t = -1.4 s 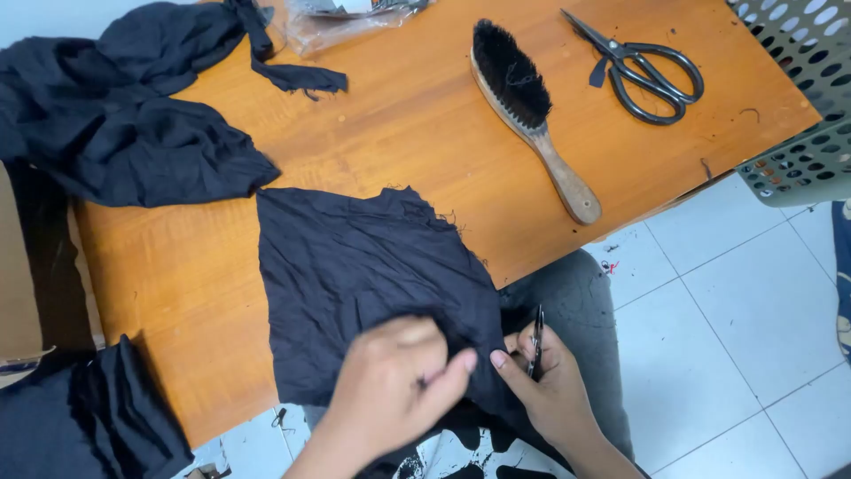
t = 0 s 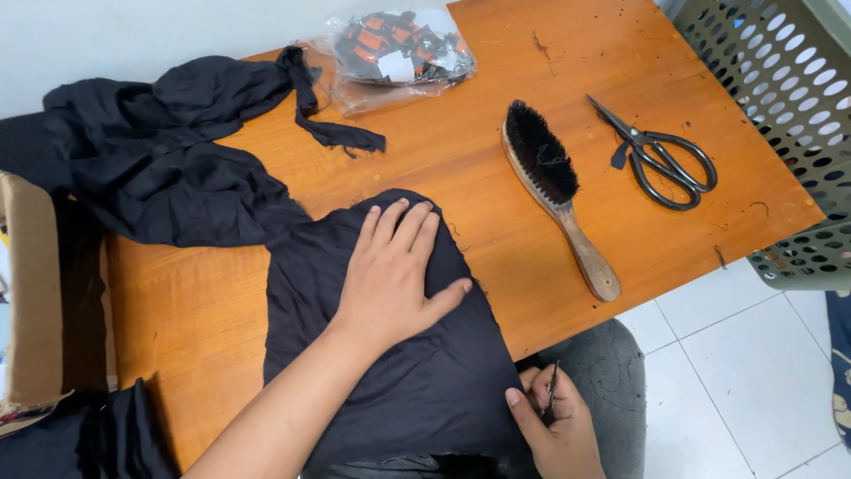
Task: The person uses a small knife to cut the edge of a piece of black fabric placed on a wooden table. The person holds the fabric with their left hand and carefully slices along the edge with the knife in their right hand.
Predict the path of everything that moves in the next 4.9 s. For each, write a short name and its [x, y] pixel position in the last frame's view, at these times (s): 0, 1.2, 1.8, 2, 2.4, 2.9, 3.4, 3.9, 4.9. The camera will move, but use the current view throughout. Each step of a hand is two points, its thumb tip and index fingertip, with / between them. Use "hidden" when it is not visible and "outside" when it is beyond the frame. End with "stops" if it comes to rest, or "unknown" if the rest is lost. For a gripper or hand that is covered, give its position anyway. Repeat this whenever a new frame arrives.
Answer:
black fabric piece: [388, 339] [393, 309] [404, 308] [405, 306] [405, 303] [415, 300] [421, 300] [422, 300] [427, 304]
small metal thread snips: [551, 392] [572, 383] [538, 371] [542, 368] [535, 363] [532, 356] [533, 354] [532, 345] [584, 345]
left hand: [469, 284]/[435, 216] [506, 366]/[444, 217] [518, 368]/[462, 228] [517, 370]/[463, 228] [519, 371]/[467, 228] [527, 363]/[475, 228] [530, 363]/[477, 228] [532, 362]/[478, 227] [521, 310]/[503, 297]
right hand: [514, 389]/[542, 408] [568, 377]/[538, 387] [550, 370]/[537, 410] [544, 380]/[545, 387] [530, 378]/[535, 386] [532, 372]/[537, 390] [534, 370]/[542, 392] [531, 363]/[543, 385] [587, 355]/[576, 388]

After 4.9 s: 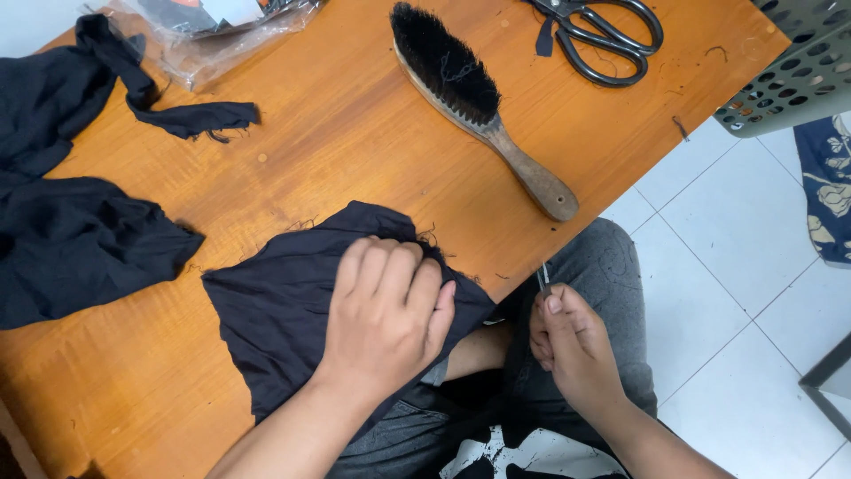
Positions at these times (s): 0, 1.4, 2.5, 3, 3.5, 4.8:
black fabric piece: [339, 313] [350, 304] [352, 339] [368, 345] stops
small metal thread snips: [545, 283] [543, 320] [546, 354] [555, 365] [527, 375] [528, 396]
left hand: [453, 282]/[432, 271] [496, 321]/[436, 212] [510, 473]/[499, 465] [494, 388]/[490, 358] [500, 375]/[482, 351] [508, 377]/[491, 369]
right hand: [549, 296]/[547, 332] [493, 337]/[527, 343] [499, 378]/[535, 378] [518, 381]/[549, 391] [540, 360]/[519, 393] [532, 373]/[495, 400]

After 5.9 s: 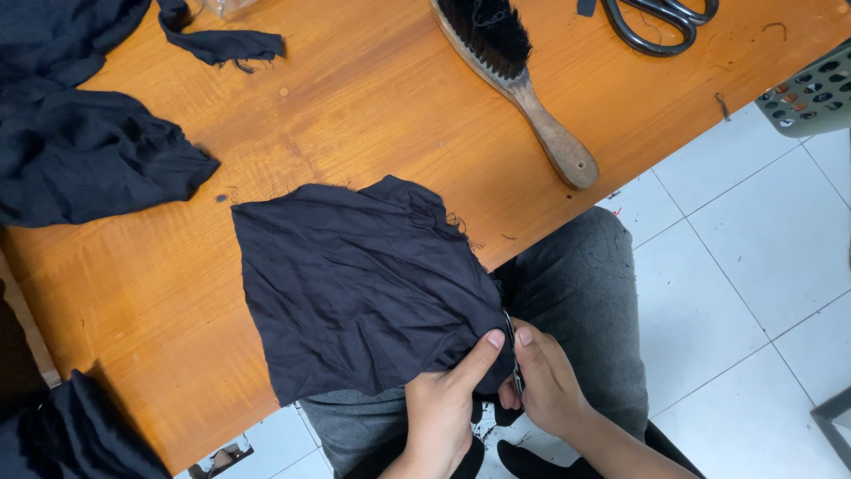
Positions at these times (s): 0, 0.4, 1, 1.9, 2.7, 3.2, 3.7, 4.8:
left hand: [497, 334]/[480, 330] [500, 337]/[492, 350] [499, 341]/[494, 366] [498, 341]/[490, 355] [500, 345]/[490, 329] [500, 344]/[500, 365] [498, 349]/[490, 337] [499, 350]/[496, 361]
right hand: [519, 330]/[490, 367] [517, 327]/[492, 368] [514, 333]/[489, 365] [516, 327]/[485, 354] [516, 321]/[482, 345] [517, 318]/[493, 360] [512, 317]/[483, 352] [510, 315]/[486, 354]

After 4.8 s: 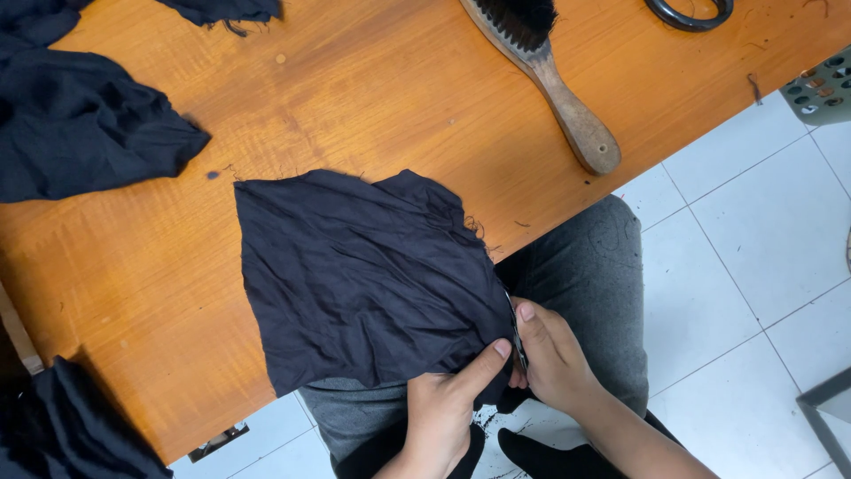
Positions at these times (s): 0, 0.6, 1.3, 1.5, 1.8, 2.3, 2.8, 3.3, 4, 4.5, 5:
black fabric piece: [367, 278] [368, 278] [367, 278] [367, 279] [368, 278] [369, 280] [369, 281] [373, 283] [348, 305] [346, 274] [340, 272]
small metal thread snips: [516, 333] [519, 334] [516, 327] [516, 325] [519, 324] [515, 321] [517, 316] [531, 280] [511, 284] [520, 267] [674, 262]
left hand: [507, 343]/[504, 354] [508, 343]/[503, 366] [509, 344]/[507, 348] [509, 346]/[506, 346] [509, 344]/[515, 343] [510, 345]/[513, 355] [507, 344]/[514, 340] [499, 352]/[478, 314] [462, 297]/[437, 231] [462, 273]/[433, 183] [454, 258]/[414, 159]
right hand: [520, 307]/[492, 345] [524, 307]/[504, 358] [521, 300]/[500, 350] [521, 299]/[505, 350] [523, 300]/[507, 351] [518, 295]/[507, 346] [518, 293]/[512, 344] [525, 312]/[499, 291] [484, 298]/[476, 308] [489, 277]/[482, 284] [711, 240]/[656, 251]

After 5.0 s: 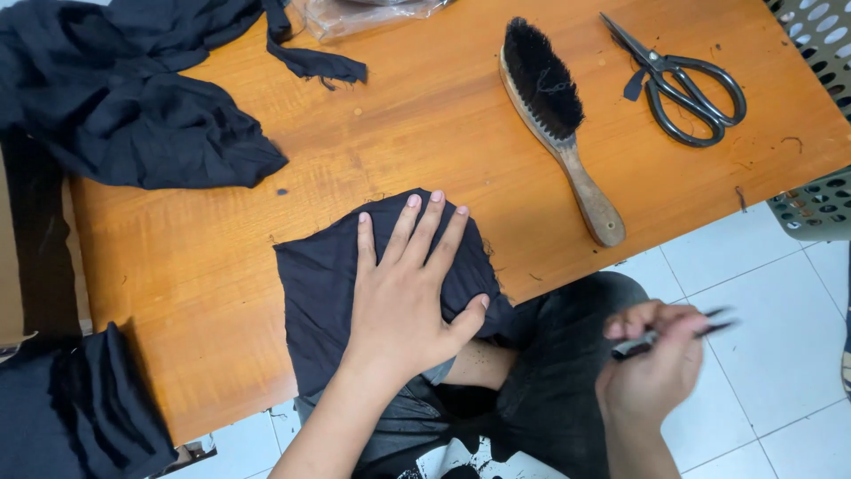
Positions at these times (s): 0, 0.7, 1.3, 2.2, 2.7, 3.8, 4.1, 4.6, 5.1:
black fabric piece: [386, 293] [388, 304] [382, 296] [371, 303] [366, 295] [367, 300] [363, 297] stops
small metal thread snips: [672, 335] [542, 378] [531, 334] [528, 385] [515, 344] [537, 348] [532, 327] [519, 331] [519, 330]
left hand: [483, 297]/[464, 210] [516, 317]/[459, 223] [497, 326]/[453, 210] [490, 330]/[459, 228] [482, 345]/[441, 222] [490, 326]/[436, 224] stops
right hand: [704, 319]/[656, 324] [483, 366]/[526, 392] [528, 336]/[515, 349] [471, 389]/[515, 402] [505, 358]/[503, 360] [505, 344]/[527, 371] [532, 330]/[525, 330] [509, 336]/[513, 325] [507, 330]/[507, 324]

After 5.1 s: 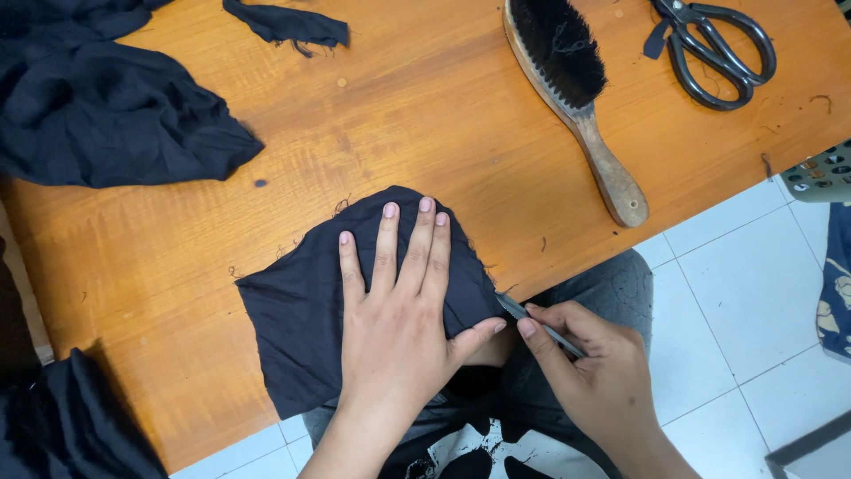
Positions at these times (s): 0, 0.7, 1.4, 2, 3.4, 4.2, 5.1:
black fabric piece: [362, 299] [363, 301] [368, 307] [383, 310] [375, 318] [379, 317] [398, 350]
small metal thread snips: [539, 326] [543, 308] [533, 331] [555, 351] [530, 321] [580, 323] [545, 313]
left hand: [504, 320]/[442, 213] [505, 320]/[444, 214] [505, 343]/[463, 235] [494, 316]/[485, 269] [503, 317]/[463, 233] [503, 324]/[473, 238] [441, 261]/[428, 262]
right hand: [526, 327]/[524, 319] [541, 314]/[538, 307] [511, 312]/[512, 310] [526, 339]/[522, 350] [527, 332]/[533, 310] [567, 337]/[554, 290] [518, 304]/[495, 309]

